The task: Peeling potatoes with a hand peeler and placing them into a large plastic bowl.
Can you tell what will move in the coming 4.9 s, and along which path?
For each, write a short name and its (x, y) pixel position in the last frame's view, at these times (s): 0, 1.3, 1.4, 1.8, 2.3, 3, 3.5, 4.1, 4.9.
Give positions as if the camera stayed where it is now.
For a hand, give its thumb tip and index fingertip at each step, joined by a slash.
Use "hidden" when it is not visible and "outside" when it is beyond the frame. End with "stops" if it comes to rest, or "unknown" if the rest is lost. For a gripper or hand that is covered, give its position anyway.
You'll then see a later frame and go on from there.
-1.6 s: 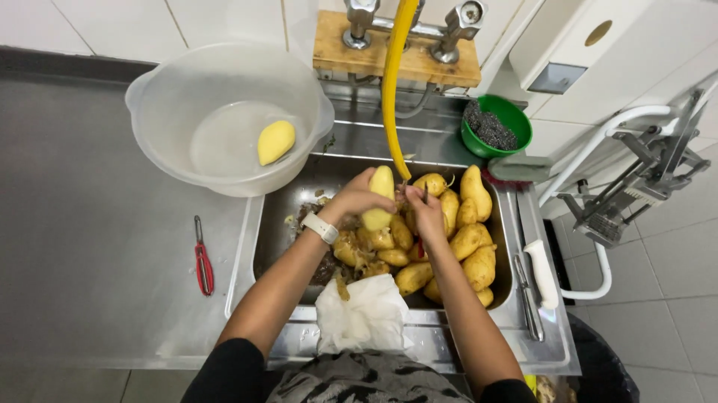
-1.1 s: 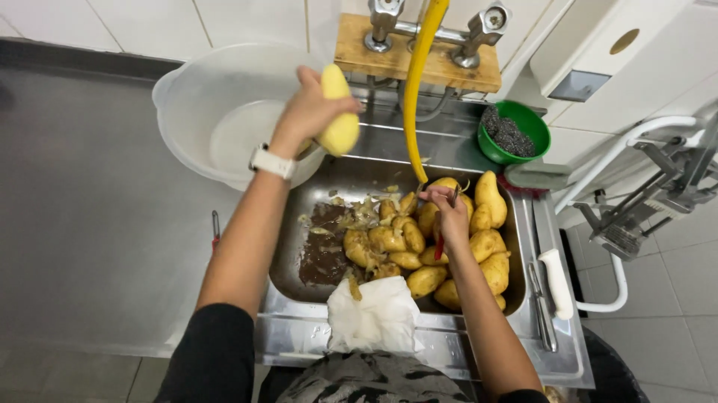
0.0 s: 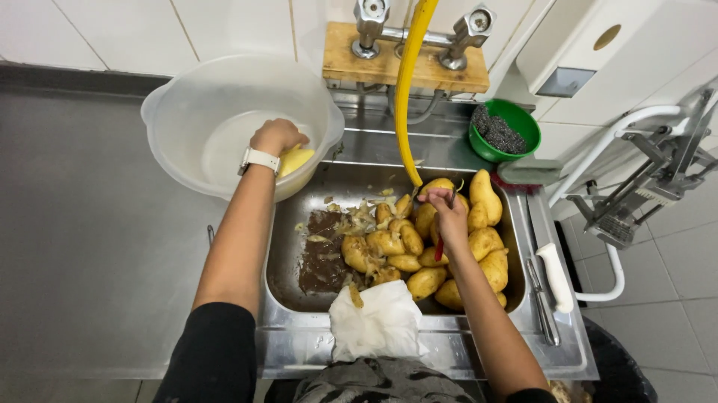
large long potato: (485, 197) (485, 197) (485, 197) (485, 197) (488, 194) (471, 192) (426, 228) (345, 218) (354, 223)
red-handled peeler: (443, 229) hidden hidden hidden hidden hidden (469, 262) (405, 249) (376, 209)
left hand: (306, 142)/(293, 139) (410, 179)/(423, 177) (408, 177)/(421, 178) (407, 185)/(412, 207) (450, 236)/(441, 203) (447, 222)/(448, 220) (397, 227)/(430, 223) (343, 221)/(358, 214) (355, 223)/(355, 203)
right hand: (432, 192)/(431, 190) (405, 213)/(402, 204) (407, 210)/(406, 206) (413, 208)/(413, 203) (456, 193)/(462, 186) (457, 191)/(475, 177) (437, 217)/(448, 194) (403, 252)/(391, 233) (362, 213)/(373, 209)

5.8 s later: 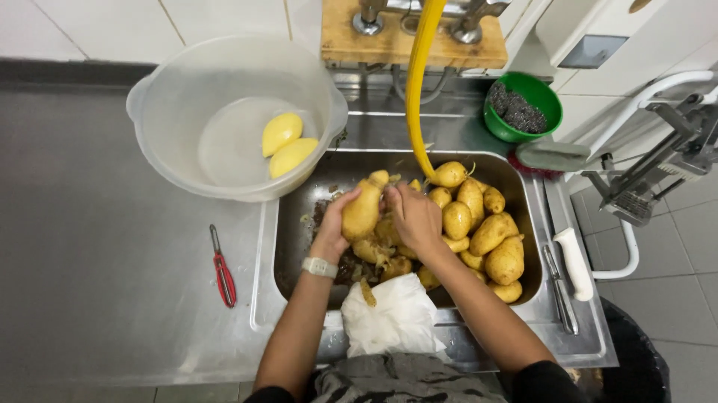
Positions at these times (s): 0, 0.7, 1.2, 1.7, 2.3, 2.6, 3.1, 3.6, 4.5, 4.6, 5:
red-handled peeler: (395, 199) (396, 195) (398, 193) (386, 203) (376, 237) (380, 222) (386, 196) (383, 202) (376, 212) (374, 215) (365, 239)
left hand: (364, 188)/(370, 186) (363, 190)/(383, 192) (363, 194)/(388, 196) (359, 195)/(377, 192) (349, 188)/(369, 184) (347, 189)/(369, 189) (357, 193)/(378, 203) (352, 192)/(371, 199) (346, 189)/(363, 195) (343, 189)/(361, 194) (340, 191)/(359, 196)
right hand: (388, 191)/(396, 199) (364, 221)/(393, 201) (368, 238)/(403, 201) (355, 251)/(385, 193) (367, 240)/(381, 233) (366, 239)/(387, 209) (358, 239)/(393, 203) (361, 231)/(372, 205) (356, 244)/(383, 217) (356, 239)/(381, 219) (355, 240)/(366, 232)

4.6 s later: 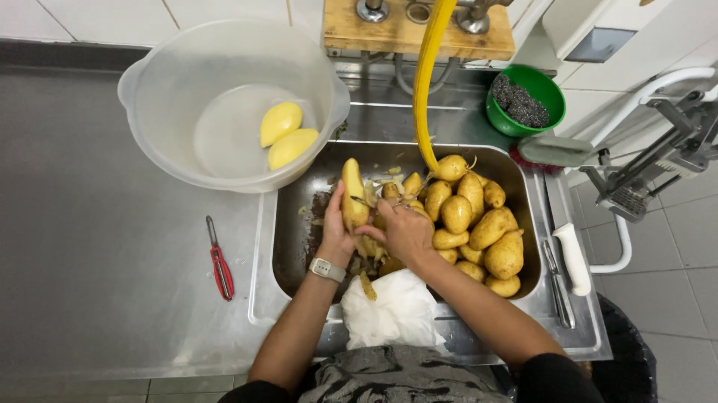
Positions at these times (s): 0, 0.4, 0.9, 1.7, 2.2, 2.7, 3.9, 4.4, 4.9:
red-handled peeler: (376, 209) (366, 233) (387, 185) (382, 185) (378, 197) (376, 201) (389, 196) (398, 193) (378, 207)
left hand: (343, 182)/(361, 187) (340, 184)/(360, 189) (353, 186)/(374, 194) (354, 184)/(373, 193) (355, 184)/(373, 189) (351, 184)/(371, 187) (372, 228)/(355, 165) (367, 202)/(363, 182) (369, 234)/(364, 212)
right hand: (357, 233)/(383, 213) (356, 234)/(367, 226) (385, 182)/(385, 178) (352, 219)/(382, 185) (348, 231)/(381, 201) (355, 227)/(379, 195) (358, 223)/(379, 187) (372, 198)/(382, 180) (374, 212)/(379, 207)

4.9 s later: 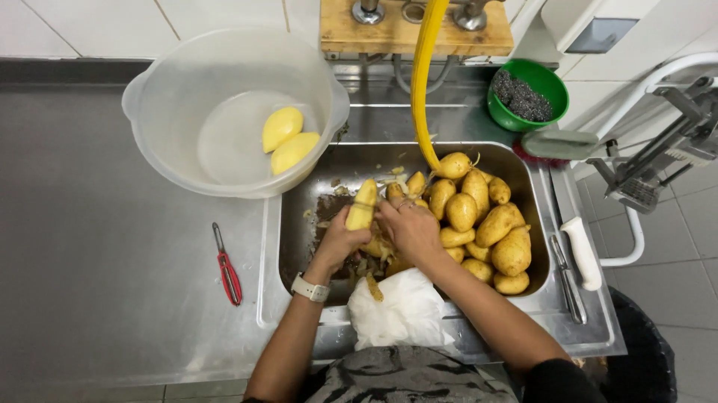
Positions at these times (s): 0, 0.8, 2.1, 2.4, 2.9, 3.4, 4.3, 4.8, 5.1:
red-handled peeler: (380, 209) (390, 188) (368, 190) (369, 188) (389, 203) (369, 222) (398, 188) stops
left hand: (373, 236)/(367, 215) (375, 242)/(379, 225) (363, 239)/(354, 216) (362, 240)/(351, 217) (366, 218)/(362, 204) (369, 227)/(356, 212) (379, 240)/(365, 211) (375, 234)/(365, 209) (373, 224)/(369, 203)
right hand: (377, 214)/(382, 209) (383, 188)/(380, 181) (368, 189)/(373, 195) (366, 185)/(368, 187) (383, 186)/(378, 202) (371, 229)/(380, 222) (381, 197)/(393, 188) (370, 217)/(400, 198) (373, 230)/(400, 204)

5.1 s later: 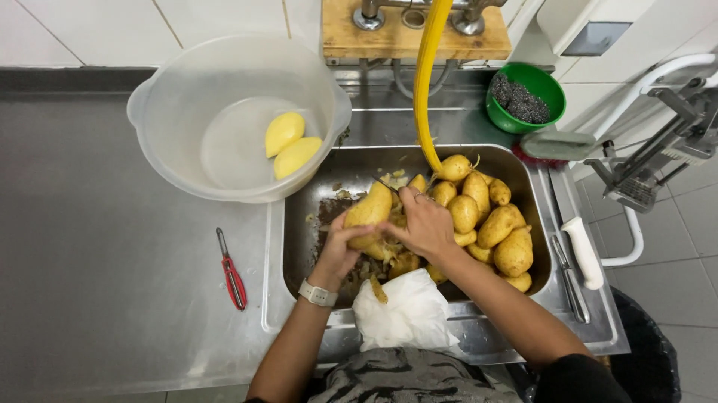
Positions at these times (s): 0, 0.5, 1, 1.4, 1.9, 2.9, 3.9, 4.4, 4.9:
large long potato: (368, 215) (370, 217) (369, 214) (366, 213) (365, 213) (344, 201) (366, 206) (361, 212) (362, 211)
red-handled peeler: (398, 194) (394, 202) (390, 207) (383, 217) (382, 226) (391, 189) (391, 194) (384, 204) (379, 212)
left hand: (377, 226)/(372, 204) (351, 206)/(369, 204) (349, 206)/(367, 200) (349, 208)/(365, 199) (351, 209)/(366, 200) (363, 223)/(337, 185) (376, 242)/(364, 196) (335, 210)/(355, 194) (343, 207)/(358, 196)
right hand: (377, 232)/(403, 206) (378, 233)/(401, 212) (371, 241)/(395, 214) (365, 246)/(385, 213) (369, 243)/(389, 228) (386, 189)/(390, 198) (367, 232)/(396, 196) (369, 225)/(390, 205) (356, 246)/(387, 214)

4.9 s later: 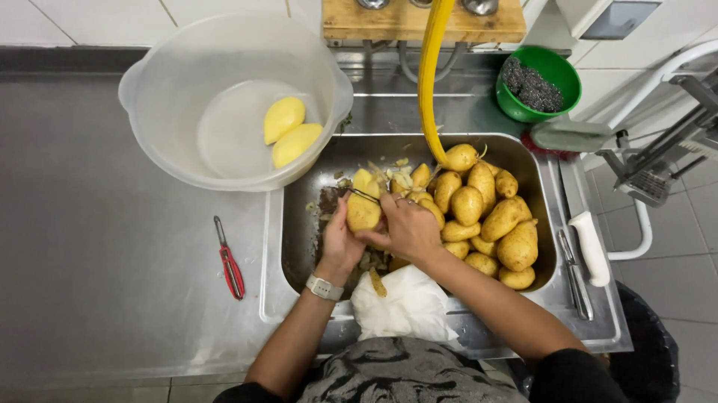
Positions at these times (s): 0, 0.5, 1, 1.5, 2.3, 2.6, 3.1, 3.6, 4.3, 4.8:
large long potato: (362, 201) (358, 200) (347, 193) (353, 196) (348, 202) (347, 201) (347, 200) (351, 206) (347, 202) (346, 202)
red-handled peeler: (379, 203) (375, 212) (400, 210) (381, 180) (370, 195) (367, 202) (364, 213) (369, 212) (367, 216) (367, 218)
left hand: (342, 197)/(358, 185) (339, 200)/(346, 184) (362, 207)/(331, 169) (360, 216)/(345, 175) (331, 191)/(344, 178) (324, 192)/(340, 177) (331, 194)/(357, 185) (337, 195)/(359, 185) (331, 192)/(358, 188) (329, 193)/(356, 189)
right hand: (355, 238)/(387, 205) (359, 238)/(383, 216) (402, 181)/(388, 210) (354, 222)/(388, 191) (344, 245)/(373, 191) (339, 251)/(371, 201) (343, 240)/(368, 201) (351, 245)/(370, 201) (351, 235)/(367, 206) (352, 230)/(369, 210)

